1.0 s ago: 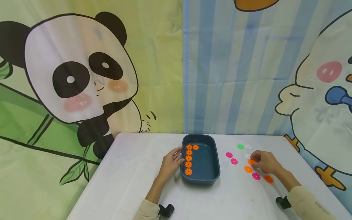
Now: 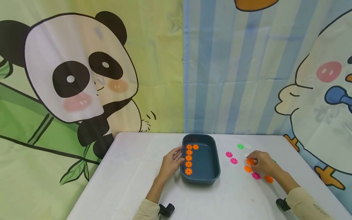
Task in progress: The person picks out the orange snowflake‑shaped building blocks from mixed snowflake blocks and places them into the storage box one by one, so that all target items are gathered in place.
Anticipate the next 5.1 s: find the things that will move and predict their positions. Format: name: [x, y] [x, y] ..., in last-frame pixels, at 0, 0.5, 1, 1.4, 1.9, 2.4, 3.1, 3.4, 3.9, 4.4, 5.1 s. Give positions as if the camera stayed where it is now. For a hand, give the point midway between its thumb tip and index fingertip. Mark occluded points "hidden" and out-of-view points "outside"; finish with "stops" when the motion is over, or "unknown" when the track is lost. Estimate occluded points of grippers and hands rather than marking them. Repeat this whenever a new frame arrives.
orange snowflake block: [250, 161] [247, 158] [224, 148] [207, 147] [198, 151] [195, 151] stops
right hand: [247, 164] [246, 160] [224, 150] [207, 150] [197, 152] [194, 153] [194, 153] [194, 152] [206, 148] [230, 153] [246, 170]

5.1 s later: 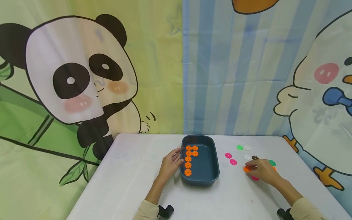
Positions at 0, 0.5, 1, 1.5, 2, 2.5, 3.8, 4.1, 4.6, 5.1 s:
orange snowflake block: [247, 169] [247, 169] [247, 169] [246, 170] [244, 167] [246, 168] [215, 152] [205, 151] [196, 155] [195, 158]
right hand: [245, 171] [246, 171] [246, 171] [243, 172] [242, 168] [244, 171] [215, 153] [204, 152] [195, 155] [193, 159]

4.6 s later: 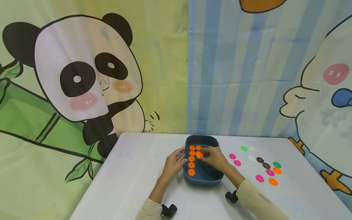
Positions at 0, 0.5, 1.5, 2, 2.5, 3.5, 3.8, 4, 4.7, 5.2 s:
right hand: [199, 155] [197, 159] [197, 160] [210, 153] [251, 159] [271, 181] stops

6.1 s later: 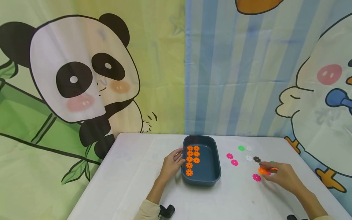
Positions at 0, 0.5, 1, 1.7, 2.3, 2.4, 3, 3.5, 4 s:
orange snowflake block: [263, 171] [238, 157] [215, 155] [198, 162] [197, 166] stops
right hand: [261, 171] [236, 158] [213, 155] [196, 163] [194, 167] [193, 167] [193, 166] [193, 167] [204, 156]

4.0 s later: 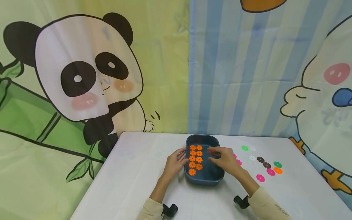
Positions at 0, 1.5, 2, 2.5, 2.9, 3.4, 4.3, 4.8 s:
orange snowflake block: [278, 170] [278, 171] [278, 170] [278, 170] [278, 170] [278, 170] [271, 160] [244, 150]
right hand: [207, 155] [279, 172] [278, 171] [279, 171] [278, 171] [277, 172] [270, 162] [244, 152]

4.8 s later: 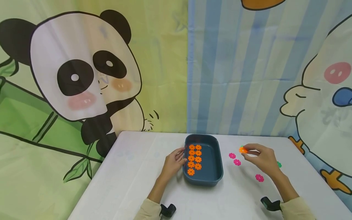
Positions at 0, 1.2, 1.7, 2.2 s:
orange snowflake block: [244, 150] [202, 163] [199, 170] [198, 173]
right hand: [243, 152] [201, 165] [197, 172] [196, 175]

